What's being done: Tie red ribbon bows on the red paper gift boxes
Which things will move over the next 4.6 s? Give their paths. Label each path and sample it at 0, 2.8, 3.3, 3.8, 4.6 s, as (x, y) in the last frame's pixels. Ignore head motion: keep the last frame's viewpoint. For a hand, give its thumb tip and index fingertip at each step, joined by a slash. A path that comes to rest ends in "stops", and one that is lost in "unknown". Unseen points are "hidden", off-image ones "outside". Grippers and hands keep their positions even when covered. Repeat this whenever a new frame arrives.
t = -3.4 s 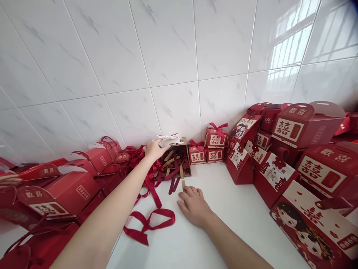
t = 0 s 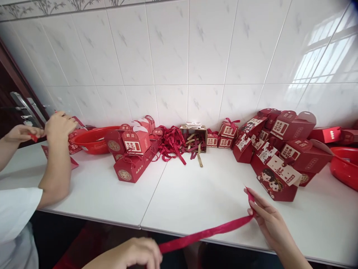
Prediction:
red satin ribbon: (207, 233) hidden (229, 157) (209, 177) (208, 182)
square red gift box with cord handle: hidden (179, 174) (198, 169) (198, 166) (196, 171)
left hand: outside/(144, 260) (176, 184)/(169, 165) (196, 169)/(188, 170) (193, 165)/(196, 160) (199, 163)/(202, 165)

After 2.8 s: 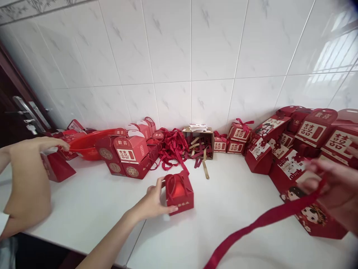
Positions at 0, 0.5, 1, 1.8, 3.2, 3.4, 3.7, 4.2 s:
red satin ribbon: hidden (250, 182) (218, 197) (217, 205) hidden (225, 193) (219, 203) (220, 211)
square red gift box with cord handle: (180, 193) (204, 189) (203, 187) (201, 191) (202, 190) (203, 192) (206, 197) (205, 197)
left hand: (175, 208)/(169, 179) (201, 190)/(191, 190) (197, 186)/(201, 177) (205, 179)/(209, 182) (195, 174)/(194, 172) (192, 172)/(189, 174) (195, 176)/(193, 177) (192, 173)/(193, 180)

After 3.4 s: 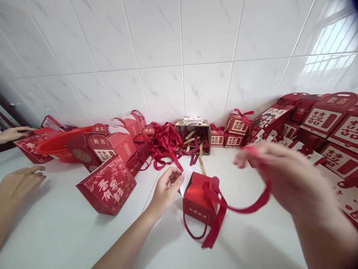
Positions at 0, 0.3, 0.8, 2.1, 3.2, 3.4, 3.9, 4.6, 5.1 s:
red satin ribbon: (229, 207) (221, 214) (222, 224) (187, 186) (221, 210) (218, 216) (219, 211) (217, 208) (236, 222)
square red gift box with cord handle: (200, 200) (204, 206) (202, 207) (208, 208) (218, 234) (215, 232) stops
left hand: (185, 175)/(183, 177) (189, 181)/(187, 181) (185, 177)/(187, 184) (164, 184)/(161, 184) (199, 212)/(175, 217) (199, 217)/(174, 220) (177, 219)/(176, 219) (163, 192)/(166, 196) (183, 152)/(188, 147)
right hand: (237, 161)/(234, 172) (197, 175)/(206, 187) (194, 184)/(201, 194) (217, 173)/(222, 182) (245, 205)/(260, 212) (240, 212)/(256, 218) (255, 210)/(256, 208) (265, 183)/(253, 181) (284, 162)/(271, 163)

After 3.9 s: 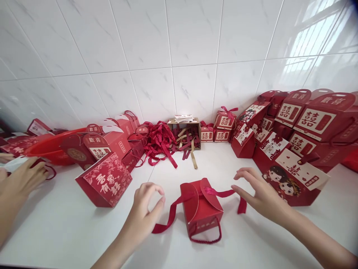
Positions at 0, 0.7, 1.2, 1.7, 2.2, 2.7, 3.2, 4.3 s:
red satin ribbon: (205, 193) (201, 188) (209, 188) (214, 187) (203, 138) (195, 158) (198, 174) (198, 196)
left hand: (169, 201)/(168, 201) (154, 177)/(158, 182) (167, 137)/(172, 136) (177, 116)/(186, 117) (213, 140)/(189, 108) (190, 151)/(192, 136) (162, 170)/(162, 165) (191, 197)/(180, 208)
right hand: (232, 188)/(234, 187) (239, 165)/(231, 165) (237, 140)/(232, 143) (236, 124)/(228, 122) (213, 135)/(204, 141) (213, 162)/(197, 168) (247, 164)/(242, 173) (206, 192)/(213, 193)

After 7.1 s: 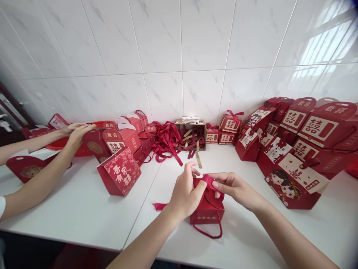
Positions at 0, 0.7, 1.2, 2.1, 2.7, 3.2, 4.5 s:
red satin ribbon: (208, 182) (198, 187) (197, 188) (203, 184) (203, 188) (204, 185) (206, 202)
square red gift box with cord handle: (207, 205) (207, 205) (205, 208) (205, 206) (206, 207) (208, 204) (206, 214)
left hand: (203, 178)/(198, 166) (188, 177)/(186, 180) (191, 186)/(181, 204) (200, 189)/(199, 194) (199, 191)/(200, 194) (200, 184)/(202, 181) (200, 197)/(203, 195)
right hand: (211, 183)/(202, 184) (208, 181)/(206, 189) (205, 185)/(204, 191) (206, 183)/(211, 184) (208, 191)/(202, 188) (207, 186)/(202, 195) (212, 195)/(200, 190)

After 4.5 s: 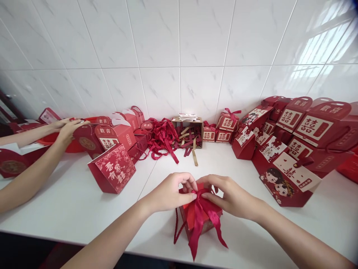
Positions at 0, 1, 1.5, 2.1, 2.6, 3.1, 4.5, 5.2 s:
left hand: (194, 195)/(197, 193) (193, 199)/(195, 197) (195, 199)/(194, 199) (189, 192)/(196, 199) (189, 191)/(193, 198) (198, 190)/(189, 194) (202, 194)/(195, 193) (202, 194)/(197, 195)
right hand: (206, 194)/(194, 188) (212, 200)/(194, 206) (212, 202)/(194, 208) (211, 202)/(194, 208) (210, 202)/(193, 207) (210, 204)/(194, 208) (210, 187)/(204, 184) (209, 187)/(213, 190)

